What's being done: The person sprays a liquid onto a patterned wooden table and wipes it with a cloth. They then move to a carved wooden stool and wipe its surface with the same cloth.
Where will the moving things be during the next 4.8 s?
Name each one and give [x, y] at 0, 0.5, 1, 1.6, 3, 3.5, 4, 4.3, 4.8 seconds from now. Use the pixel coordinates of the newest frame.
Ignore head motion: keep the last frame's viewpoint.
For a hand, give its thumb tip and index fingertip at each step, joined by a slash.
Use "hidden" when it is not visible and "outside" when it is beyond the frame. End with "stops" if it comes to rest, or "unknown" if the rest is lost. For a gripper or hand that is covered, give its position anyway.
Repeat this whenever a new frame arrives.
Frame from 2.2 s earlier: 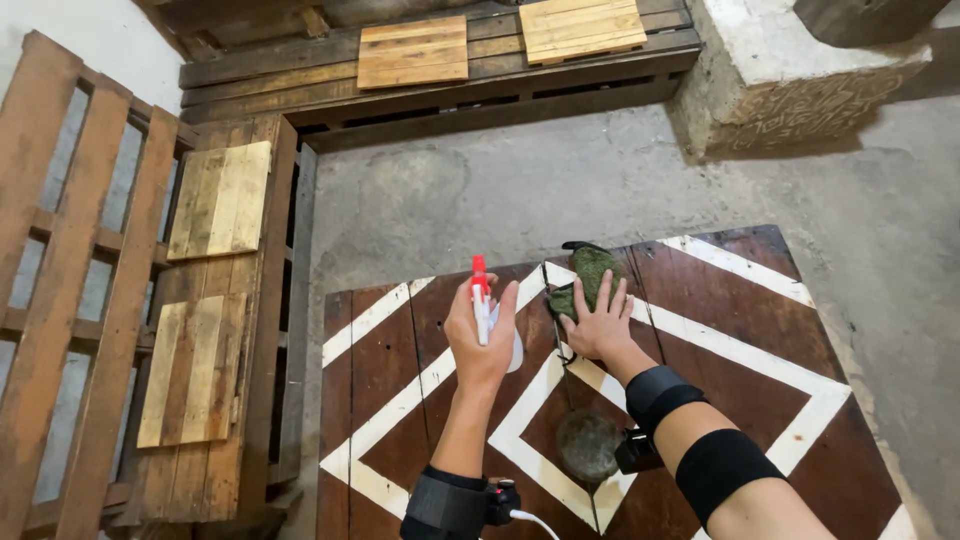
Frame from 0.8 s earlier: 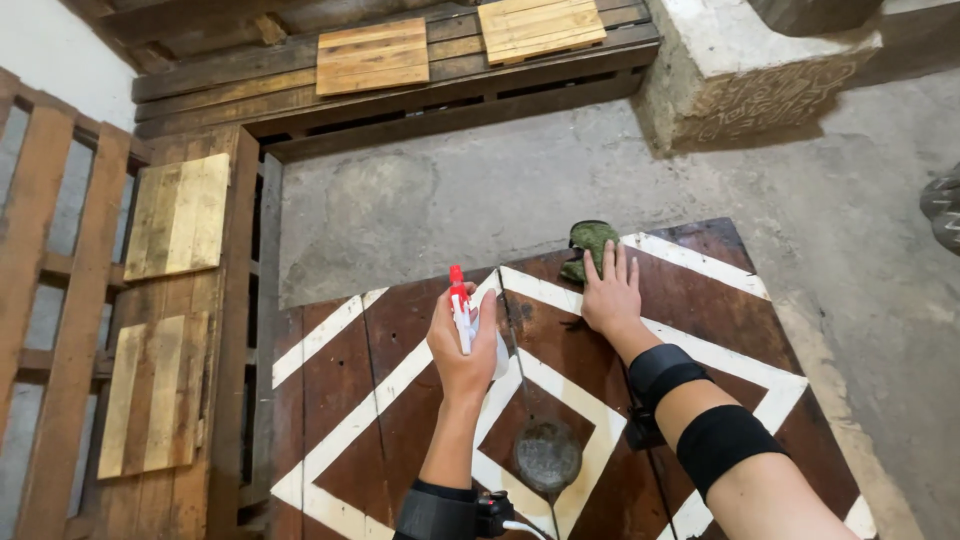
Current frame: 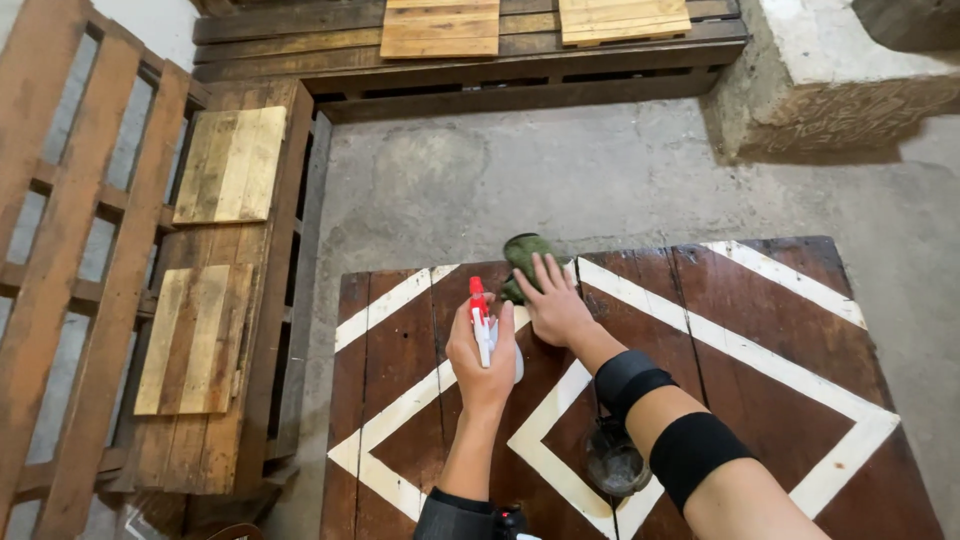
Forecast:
white spray bottle with red nozzle: [485, 330] [541, 328] [575, 346] [487, 375] [544, 387] [494, 410] [488, 434] [524, 440] [592, 445]
dark green cloth: [526, 264] [570, 280] [677, 285] [563, 289] [659, 310] [553, 330] [529, 402] [570, 372] [648, 379]
left hand: [506, 307]/[489, 294] [565, 306]/[547, 293] [602, 324]/[581, 310] [509, 351]/[492, 338] [571, 362]/[551, 349] [515, 384]/[497, 369] [509, 407]/[489, 392] [549, 410]/[529, 397] [620, 414]/[595, 397]
right hand: [527, 306]/[517, 269] [598, 331]/[575, 293] [680, 340]/[676, 295] [548, 337]/[551, 298] [632, 357]/[650, 321] [545, 389]/[540, 344] [545, 426]/[542, 423] [614, 387]/[601, 387] [682, 409]/[665, 398]

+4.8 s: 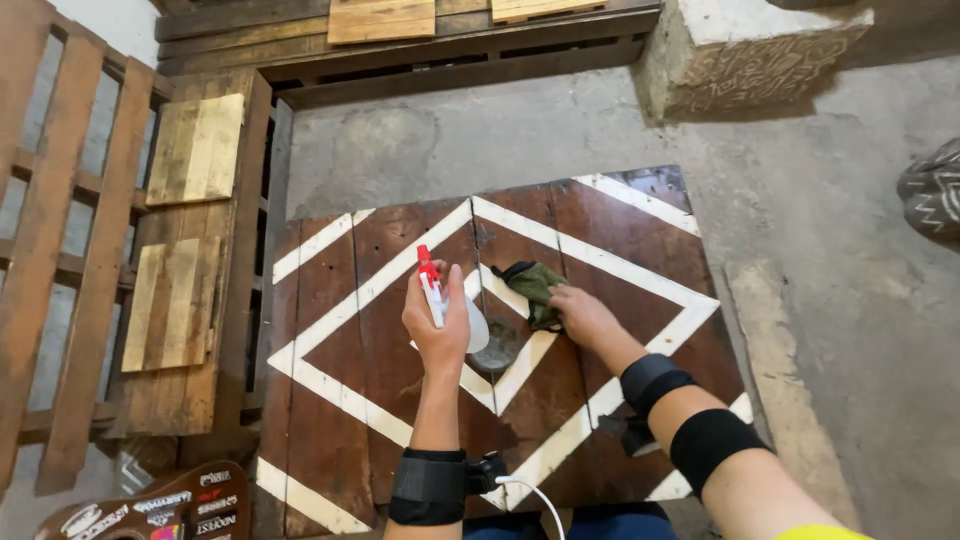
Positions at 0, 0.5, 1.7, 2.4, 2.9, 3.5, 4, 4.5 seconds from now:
white spray bottle with red nozzle: [438, 297] [413, 329] [314, 408] [404, 411] [531, 407] [528, 377] [519, 348] [506, 342]
dark green cloth: [535, 289] [537, 349] [433, 317] [494, 409] [614, 376] [616, 315] [608, 308] [603, 313]
left hand: [455, 270]/[442, 263] [432, 307]/[421, 298] [332, 388]/[325, 377] [425, 393]/[416, 383] [559, 392]/[546, 383] [553, 361]/[538, 350] [544, 334]/[531, 321] [531, 324]/[518, 313]
right hand: [563, 311]/[550, 304] [543, 383]/[540, 356] [439, 346]/[439, 312] [525, 433]/[500, 408] [633, 376]/[622, 361] [615, 334]/[612, 308] [627, 272]/[629, 250] [594, 350]/[565, 335]

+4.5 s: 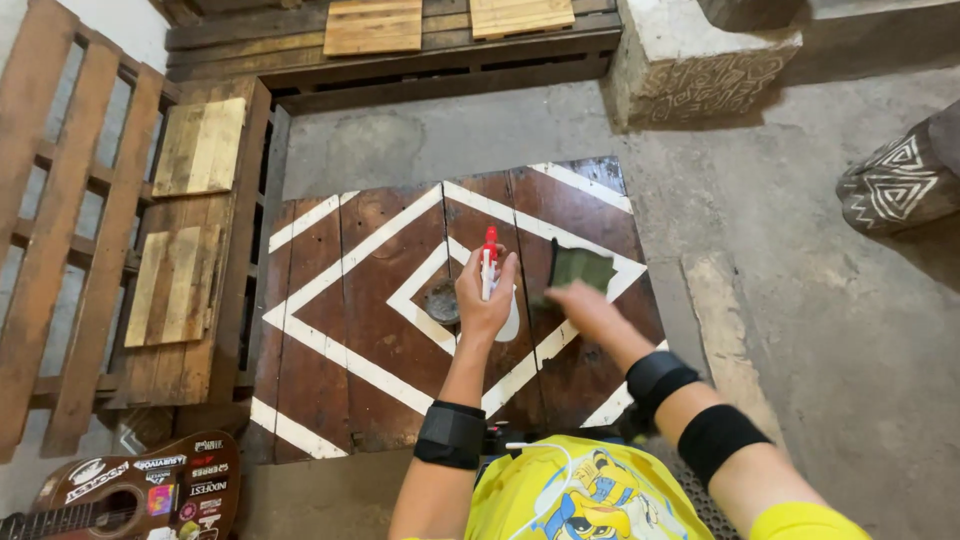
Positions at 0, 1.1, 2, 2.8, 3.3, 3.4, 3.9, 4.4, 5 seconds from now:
white spray bottle with red nozzle: [492, 273] [514, 277] [555, 259] [572, 254] [574, 274] [575, 276] [590, 315] [574, 362] [553, 412]
dark green cloth: [579, 272] [586, 282] [577, 288] [614, 275] [625, 280] [627, 280] [641, 276] [642, 316] [667, 363]
left hand: [512, 256]/[502, 250] [534, 266]/[523, 262] [575, 244]/[564, 239] [595, 233]/[575, 235] [600, 243]/[579, 258] [602, 251]/[580, 264] [624, 293]/[591, 297] [609, 342]/[580, 337] [590, 408]/[558, 412]
right hand: [571, 304]/[546, 292] [589, 309]/[585, 294] [587, 330]/[582, 285] [618, 275]/[618, 270] [631, 281]/[629, 276] [634, 279]/[632, 274] [651, 277]/[646, 270] [648, 320]/[645, 309] [673, 363]/[676, 350]

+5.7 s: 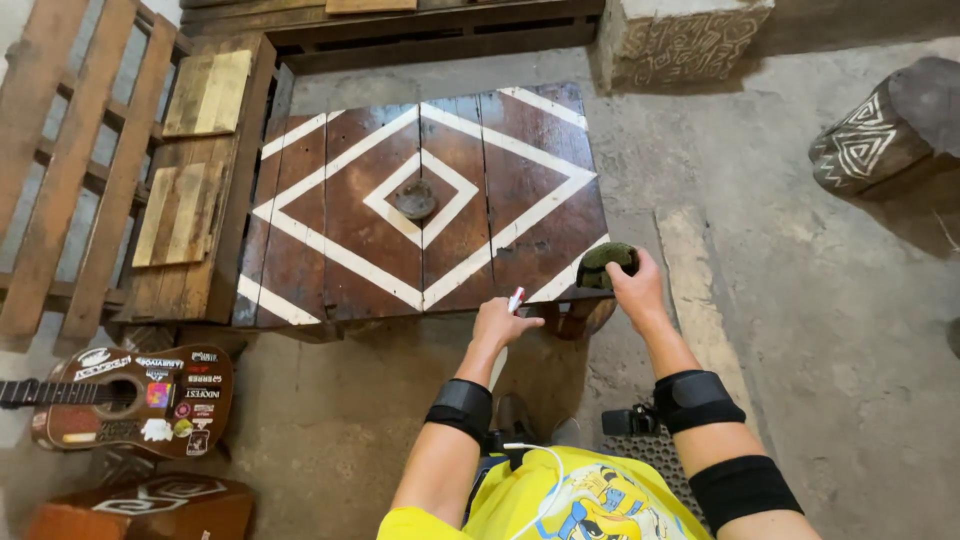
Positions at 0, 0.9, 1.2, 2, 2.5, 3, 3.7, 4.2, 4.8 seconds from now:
white spray bottle with red nozzle: [511, 315] [489, 221] [481, 200] [523, 159] [507, 121] [486, 100] [463, 80] [437, 86] [406, 92]
dark green cloth: [605, 266] [531, 212] [516, 184] [580, 162] [567, 156] [556, 145] [574, 105] [542, 104] [468, 106]
left hand: [542, 324]/[511, 321] [517, 224]/[513, 204] [492, 195]/[494, 179] [534, 153]/[534, 142] [515, 112]/[514, 105] [495, 91]/[491, 83] [471, 72]/[466, 65] [442, 77]/[439, 69] [410, 86]/[408, 77]
right hand: [610, 262]/[613, 251] [528, 210]/[536, 186] [518, 194]/[527, 195] [574, 161]/[583, 147] [571, 153]/[567, 151] [561, 145]/[563, 136] [553, 120]/[572, 98] [524, 125]/[539, 97] [458, 126]/[461, 99]

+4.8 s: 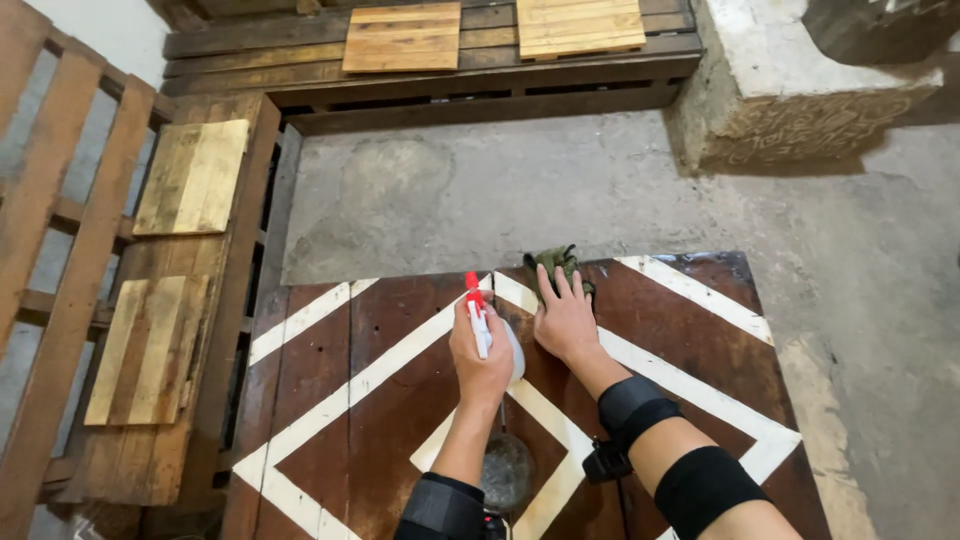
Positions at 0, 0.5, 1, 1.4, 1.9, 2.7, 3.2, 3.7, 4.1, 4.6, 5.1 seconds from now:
white spray bottle with red nozzle: [483, 322] [504, 313] [580, 298] [612, 310] [580, 325] [499, 358] [577, 383] [636, 410] [602, 438] [511, 465] [496, 469]
dark green cloth: [557, 276] [542, 280] [624, 269] [691, 263] [728, 294] [554, 315] [610, 324] [711, 317] [741, 359] [639, 345] [572, 364]
left hand: [489, 311]/[486, 293] [515, 302]/[507, 287] [592, 288]/[585, 273] [627, 299]/[619, 283] [594, 312]/[587, 296] [511, 342]/[501, 324] [591, 370]/[582, 350] [651, 395]/[643, 376] [619, 423]/[609, 401] [527, 447]/[521, 421] [508, 454]/[504, 429]
right hand: [541, 305]/[544, 263] [532, 319]/[523, 282] [617, 305]/[609, 267] [675, 290]/[676, 253] [691, 317]/[714, 283] [549, 357]/[540, 319] [602, 366]/[595, 331] [690, 349]/[695, 311] [701, 380]/[719, 342] [615, 381]/[621, 342] [566, 403]/[556, 370]

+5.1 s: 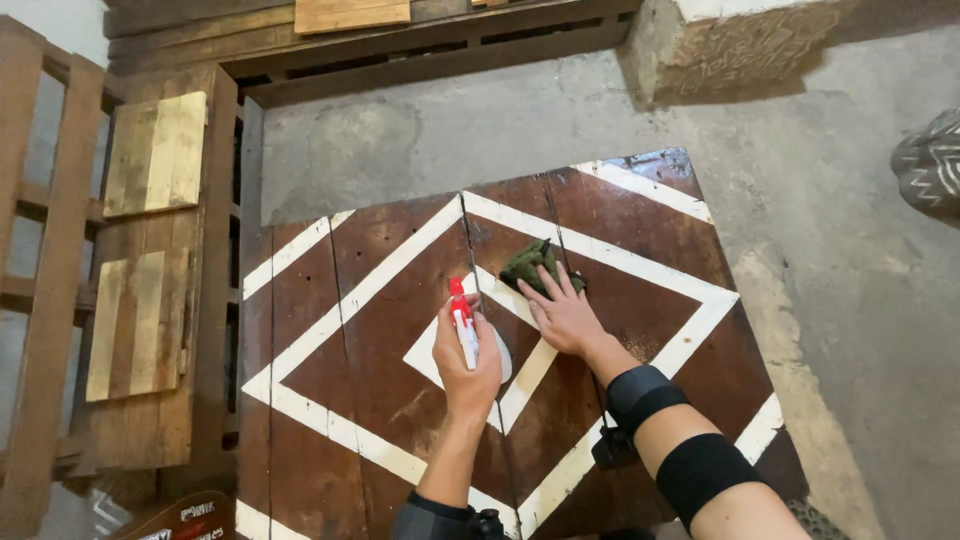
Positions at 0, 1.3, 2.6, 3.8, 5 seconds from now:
white spray bottle with red nozzle: [468, 330] [565, 364] [533, 423] [593, 421] [507, 484]
dark green cloth: [535, 270] [702, 293] [584, 316] [720, 328] [558, 367]
left hand: [477, 316]/[472, 297] [576, 350]/[569, 328] [545, 409]/[538, 383] [603, 410]/[598, 382] [517, 470]/[510, 441]
right hand: [533, 304]/[523, 279] [666, 311]/[683, 282] [576, 357]/[569, 326] [689, 359]/[705, 322] [545, 418]/[541, 376]

